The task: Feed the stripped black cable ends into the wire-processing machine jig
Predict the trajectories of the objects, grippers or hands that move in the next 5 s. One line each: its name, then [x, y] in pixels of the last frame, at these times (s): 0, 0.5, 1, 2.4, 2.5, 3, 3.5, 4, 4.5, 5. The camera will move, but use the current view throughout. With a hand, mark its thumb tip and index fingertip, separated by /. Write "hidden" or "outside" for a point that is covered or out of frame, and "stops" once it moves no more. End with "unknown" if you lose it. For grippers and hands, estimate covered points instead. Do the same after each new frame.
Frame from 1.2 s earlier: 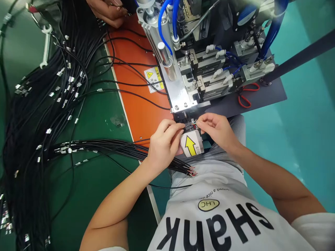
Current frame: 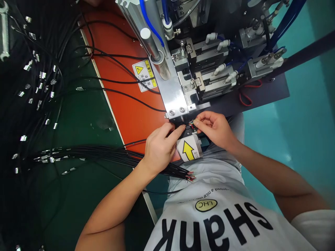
black cable with stripped end: [130, 144] [131, 143] [130, 143] [126, 150] [127, 148] [128, 145] stops
left hand: [175, 135]/[185, 127] [178, 136]/[184, 127] [179, 135]/[184, 127] [180, 139]/[181, 135] [176, 138]/[180, 134] [175, 136]/[184, 128] stops
right hand: [193, 123]/[196, 123] [198, 123]/[196, 124] [196, 122]/[196, 124] [195, 130]/[197, 132] [194, 126]/[196, 129] [192, 122]/[195, 124] stops

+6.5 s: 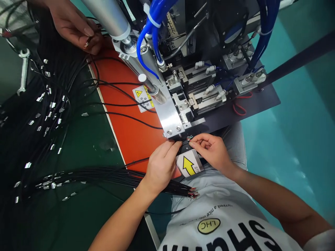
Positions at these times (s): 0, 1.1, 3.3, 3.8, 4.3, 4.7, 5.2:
large bundle of black cables with white labels: [44, 113] [44, 113] [44, 113] [44, 113] outside outside outside
left hand: [175, 152]/[182, 143] [169, 157]/[176, 146] [42, 221]/[17, 220] [54, 223]/[20, 218] outside unknown
right hand: [191, 144]/[191, 145] [191, 134]/[192, 137] unknown

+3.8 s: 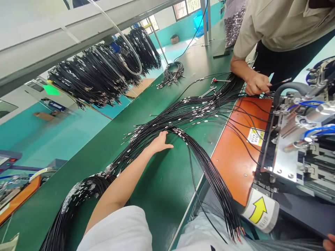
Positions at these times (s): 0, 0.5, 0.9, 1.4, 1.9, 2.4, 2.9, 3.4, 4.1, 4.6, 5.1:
black cable with stripped end: hidden hidden hidden hidden hidden hidden hidden hidden [231, 147] [240, 153] [242, 154]
large bundle of black cables with white labels: [181, 112] [182, 110] [176, 113] [179, 112] [182, 111] [180, 112] [187, 108] stops
left hand: [173, 146]/[169, 134] [168, 120]/[170, 117] [156, 111]/[159, 111] [164, 135]/[161, 132] [157, 128]/[155, 128] [157, 108]/[156, 107] [172, 129]/[171, 123] [209, 155]/[211, 157] [254, 191]/[256, 189] [277, 202]/[280, 200] [276, 199]/[282, 199]

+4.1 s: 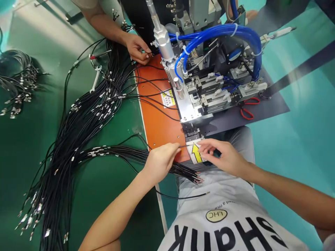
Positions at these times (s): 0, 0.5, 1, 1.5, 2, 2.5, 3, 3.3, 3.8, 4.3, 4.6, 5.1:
black cable with stripped end: [135, 135] [142, 136] [144, 135] [144, 137] [140, 137] [140, 139] [142, 139] [143, 139] [143, 143] [142, 143] [142, 144] [139, 145]
left hand: [180, 152]/[183, 148] [194, 148]/[195, 144] [193, 145]/[196, 142] [192, 146]/[197, 146] [191, 143]/[195, 147] [191, 144]/[193, 144] [195, 144]/[194, 137] [192, 140]/[193, 142] [195, 143]/[197, 140] [196, 142]/[192, 142] stops
right hand: [205, 154]/[197, 144] [199, 146]/[197, 144] [201, 142]/[201, 140] [200, 145]/[201, 146] [197, 144]/[199, 142] [196, 142]/[197, 141] [196, 144]/[197, 146] [196, 145]/[198, 148] [198, 144]/[199, 147] stops

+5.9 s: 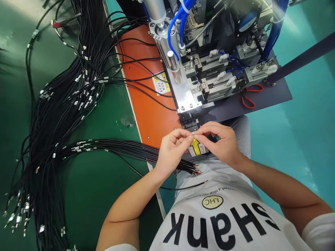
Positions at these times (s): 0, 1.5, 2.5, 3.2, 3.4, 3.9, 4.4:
black cable with stripped end: [128, 142] [138, 130] stops
left hand: [194, 136]/[191, 139] [182, 127]/[191, 121] stops
right hand: [197, 135]/[196, 137] [199, 117]/[201, 120] [200, 117]/[201, 118] [199, 117]/[201, 119] [199, 117]/[200, 119] [196, 116]/[198, 118] [199, 116]/[201, 120]

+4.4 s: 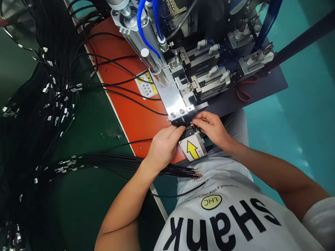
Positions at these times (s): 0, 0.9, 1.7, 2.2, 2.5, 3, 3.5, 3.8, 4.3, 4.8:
black cable with stripped end: [128, 143] [126, 145] [125, 145] [114, 152] [117, 155] [109, 153] [112, 156] [112, 156] [112, 156] [119, 146]
left hand: [177, 135]/[185, 129] [178, 135]/[185, 130] [179, 136]/[182, 132] [173, 141]/[179, 135] [175, 146]/[180, 138] [168, 153]/[169, 138] [159, 183]/[166, 173] [154, 196]/[161, 189] [156, 210]/[161, 207] [172, 143]/[174, 131]
right hand: [193, 120]/[196, 124] [199, 123]/[198, 125] [201, 126]/[195, 122] [192, 122]/[196, 128] [191, 125]/[197, 130] [191, 126]/[195, 128] [224, 144]/[222, 144] [210, 178]/[208, 171] [193, 210]/[186, 206] [196, 123]/[195, 127]

